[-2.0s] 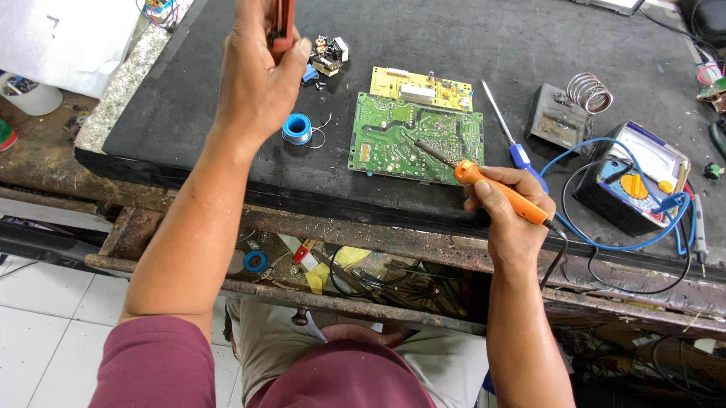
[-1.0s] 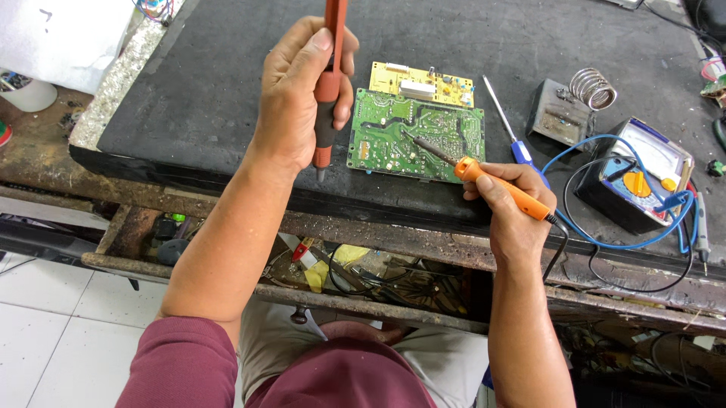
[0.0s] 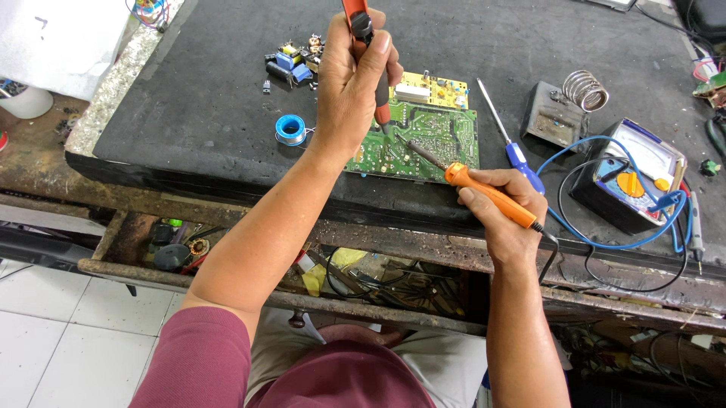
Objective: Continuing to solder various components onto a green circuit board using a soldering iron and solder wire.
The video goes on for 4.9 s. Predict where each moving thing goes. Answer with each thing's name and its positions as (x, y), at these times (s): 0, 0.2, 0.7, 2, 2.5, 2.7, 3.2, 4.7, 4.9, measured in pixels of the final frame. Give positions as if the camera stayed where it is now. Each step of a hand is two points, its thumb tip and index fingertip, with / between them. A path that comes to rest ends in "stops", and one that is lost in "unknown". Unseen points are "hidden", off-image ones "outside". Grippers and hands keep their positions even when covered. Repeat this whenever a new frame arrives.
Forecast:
orange soldering iron: (474, 184) (474, 185) (473, 184) (471, 186) (515, 180) (498, 176) (489, 177) (478, 183) (478, 183)
red and black desoldering pump: (371, 66) (373, 64) (378, 68) (384, 68) (381, 85) (338, 152) (300, 125) (346, 120) (349, 119)
left hand: (383, 46)/(385, 32) (384, 44)/(386, 33) (389, 50)/(391, 36) (396, 55)/(401, 48) (398, 117)/(397, 132) (328, 120)/(361, 184) (331, 138)/(301, 104) (367, 131)/(365, 113) (365, 128)/(365, 124)
right hand: (464, 196)/(474, 182) (462, 200)/(473, 183) (467, 194)/(473, 181) (462, 197)/(470, 181) (502, 192)/(524, 175) (490, 184)/(502, 174) (477, 184)/(491, 172) (468, 191)/(479, 180) (465, 191)/(484, 176)

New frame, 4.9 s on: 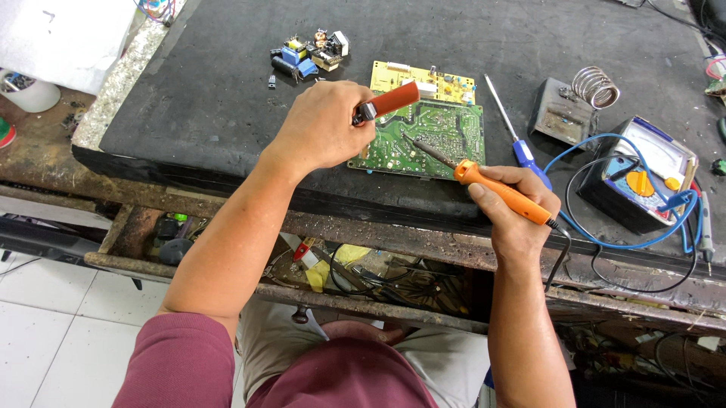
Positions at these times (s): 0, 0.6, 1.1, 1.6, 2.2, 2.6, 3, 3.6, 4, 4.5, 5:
red and black desoldering pump: (354, 116) (363, 115) (366, 114) (368, 112) (371, 112) (371, 113) (372, 112) (373, 113) (375, 115) (328, 83) (268, 59)
left hand: (371, 125)/(370, 120) (376, 133)/(372, 123) (381, 129)/(379, 123) (383, 129)/(376, 128) (387, 134)/(381, 129) (383, 133)/(381, 128) (384, 134)/(383, 130) (388, 135)/(384, 129) (389, 136)/(385, 130) (338, 104)/(337, 102) (307, 59)/(270, 72)
right hand: (471, 190)/(491, 174) (473, 190)/(490, 174) (476, 190)/(486, 178) (474, 191)/(485, 179) (473, 192)/(486, 180) (472, 193)/(485, 180) (472, 193)/(486, 179) (469, 196)/(482, 181) (470, 197)/(483, 179) (462, 204)/(471, 186) (466, 199)/(480, 182)

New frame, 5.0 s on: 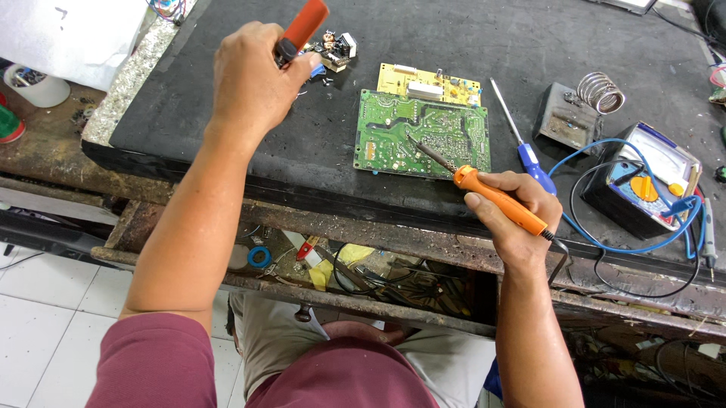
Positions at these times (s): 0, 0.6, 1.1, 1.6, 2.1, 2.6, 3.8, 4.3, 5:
red and black desoldering pump: (278, 59) (313, 80) (319, 89) (327, 115) (330, 120) (334, 124) stops
left hand: (317, 60)/(280, 72) (328, 50)/(322, 58) (330, 62)/(329, 70) (326, 81)/(335, 95) (333, 90)/(338, 102) (342, 90)/(346, 101) (347, 94)/(347, 106) stops
right hand: (471, 201)/(485, 185) (481, 189)/(488, 177) (484, 188)/(490, 177) (487, 186)/(492, 177) (489, 186)/(493, 177) (486, 182)/(497, 171) stops

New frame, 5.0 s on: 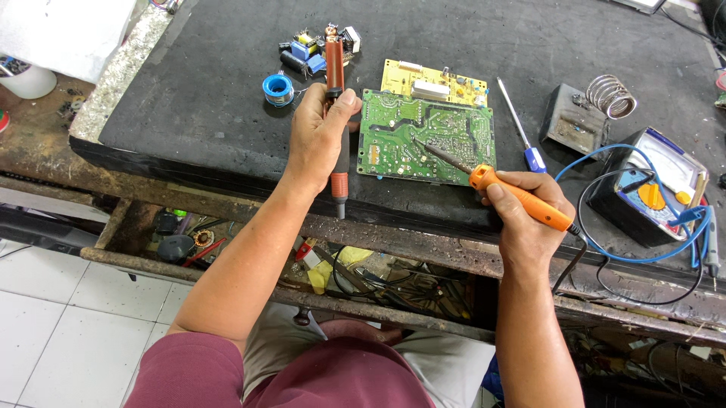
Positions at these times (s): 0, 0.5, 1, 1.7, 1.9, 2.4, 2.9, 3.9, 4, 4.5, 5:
orange soldering iron: (500, 186) (503, 182) (493, 189) (487, 171) (492, 185) (492, 192) (493, 191) (493, 190) (493, 190) (562, 196) (514, 170)
red and black desoldering pump: (338, 127) (338, 126) (339, 128) (339, 129) (339, 130) (352, 117) (398, 86) (403, 69) (407, 69) (466, 87) (306, 84)
left hand: (352, 94)/(351, 104) (355, 96)/(354, 107) (357, 99)/(354, 106) (358, 99)/(354, 106) (358, 99)/(354, 109) (382, 103)/(368, 99) (413, 68)/(415, 65) (408, 43)/(410, 44) (411, 45)/(415, 44) (470, 118)/(483, 106) (300, 112)/(316, 82)
right hand: (491, 190)/(506, 180) (493, 185)/(505, 171) (477, 201)/(492, 182) (472, 177)/(479, 165) (479, 192)/(490, 173) (478, 203)/(492, 188) (480, 201)/(492, 186) (480, 200)/(493, 186) (481, 201)/(493, 186) (564, 204)/(576, 198) (486, 192)/(500, 171)

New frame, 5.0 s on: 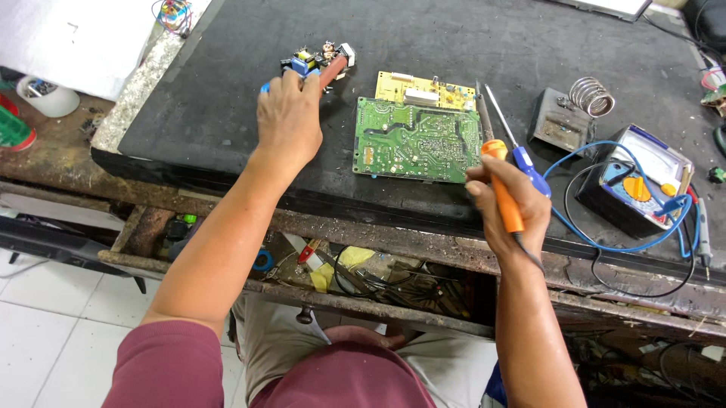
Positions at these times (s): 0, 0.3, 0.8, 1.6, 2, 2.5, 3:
orange soldering iron: (497, 164) (475, 151) (527, 128) (589, 130) (592, 138) (587, 140) (580, 129)
red and black desoldering pump: (304, 95) (294, 106) stops
green circuit board with brown component side: (416, 141) (415, 141) (430, 146) (487, 186) (485, 192) (482, 190) (478, 189)
left hand: (300, 121)/(314, 93) (380, 143)/(354, 140) (389, 166)/(379, 145) (433, 253)/(427, 234) (459, 221)/(431, 161) (451, 227)/(436, 163) (452, 262)/(432, 137)
right hand: (472, 187)/(484, 167) (441, 190)/(463, 148) (465, 167)/(531, 124) (523, 158)/(595, 129) (519, 171)/(601, 144) (520, 176)/(594, 153) (523, 164)/(590, 135)

